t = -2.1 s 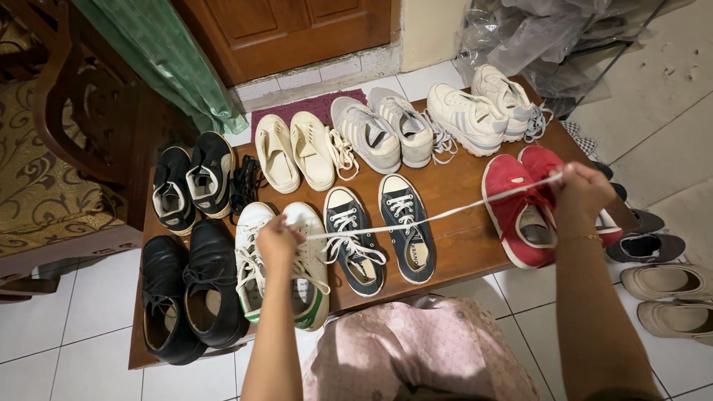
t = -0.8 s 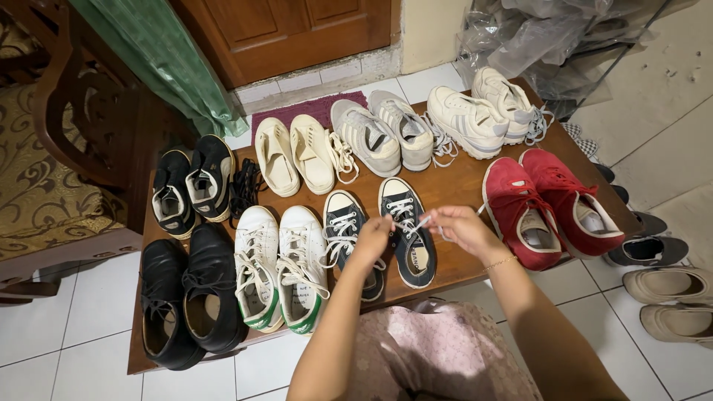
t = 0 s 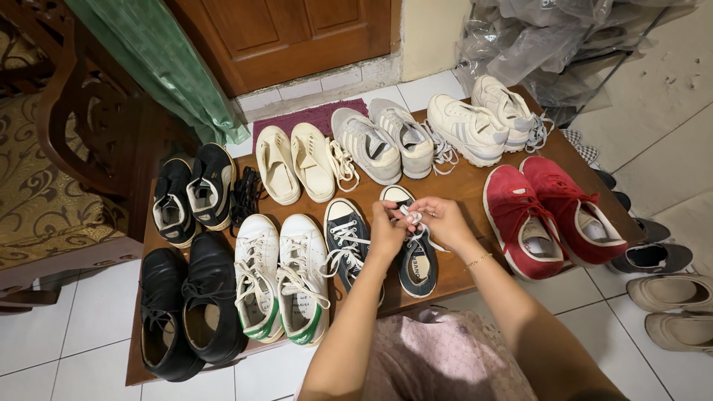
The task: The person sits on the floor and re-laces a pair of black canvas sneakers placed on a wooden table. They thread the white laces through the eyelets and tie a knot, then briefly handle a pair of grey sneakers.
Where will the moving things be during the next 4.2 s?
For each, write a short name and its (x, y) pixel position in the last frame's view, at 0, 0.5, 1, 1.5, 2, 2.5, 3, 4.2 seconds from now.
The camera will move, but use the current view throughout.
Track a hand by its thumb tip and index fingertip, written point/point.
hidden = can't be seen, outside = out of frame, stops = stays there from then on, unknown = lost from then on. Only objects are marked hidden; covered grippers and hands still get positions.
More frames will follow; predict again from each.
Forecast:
black canvas sneaker: (410, 242) (407, 240) (407, 243) (409, 241) (407, 241) (410, 237) (408, 234) (390, 231)
left hand: (408, 217)/(399, 207) (410, 214)/(408, 212) (403, 222)/(403, 216) (404, 217)/(400, 220) (404, 219)/(404, 221) (367, 236)/(366, 235) (366, 237)/(364, 239) (394, 255)/(375, 229)
right hand: (412, 215)/(409, 211) (414, 207)/(408, 207) (413, 235)/(407, 230) (414, 241)/(408, 216) (418, 232)/(410, 228) (454, 222)/(456, 224) (450, 229)/(452, 229) (408, 256)/(398, 234)

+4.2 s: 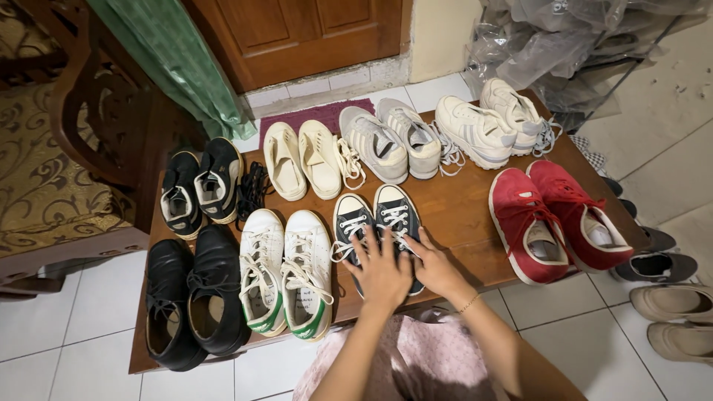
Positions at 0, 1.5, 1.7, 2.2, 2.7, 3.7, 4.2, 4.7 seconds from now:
black canvas sneaker: (399, 234) (398, 228) (399, 230) (404, 235) (443, 246) (433, 210) (434, 208) (449, 115)
black canvas sneaker: (355, 236) (357, 234) (357, 234) (360, 237) (396, 238) (394, 199) (395, 202) (415, 148)
grey striped sneaker: (373, 145) (368, 142) (374, 131) (426, 132) (395, 177) (334, 245) (340, 251) (358, 234)
grey striped sneaker: (410, 137) (398, 125) (407, 110) (471, 134) (439, 163) (386, 237) (393, 252) (408, 242)
left hand: (402, 258)/(383, 231) (400, 258)/(383, 234) (401, 257)/(383, 234) (413, 270)/(367, 243) (381, 223)/(360, 215) (377, 247)/(363, 257) (381, 258)/(369, 268) (405, 252)/(395, 260)
right hand: (415, 259)/(406, 237) (406, 147)/(412, 142) (418, 139)/(425, 135) (475, 152)/(486, 155) (449, 201)/(462, 194) (436, 231)/(435, 222) (431, 226)/(426, 216) (444, 150)/(437, 135)

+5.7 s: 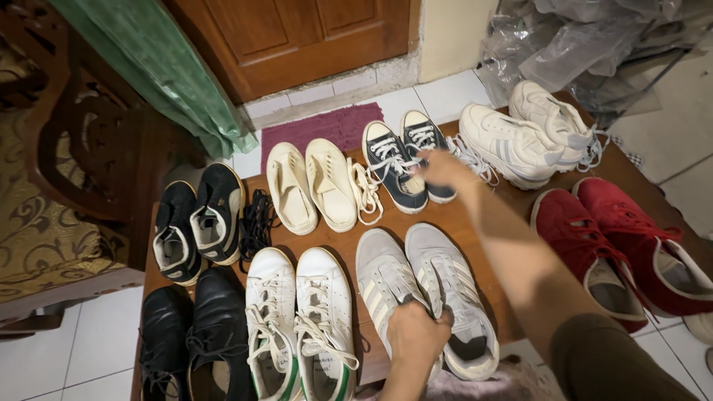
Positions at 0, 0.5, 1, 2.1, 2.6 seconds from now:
loose pale grey shoelaces: (475, 162) (467, 184) (485, 261) (491, 242) (513, 300)
right hand: (422, 168)/(424, 159) (485, 210)/(473, 197) (502, 288)/(499, 264) (528, 211)/(523, 204) (636, 131)/(625, 130)

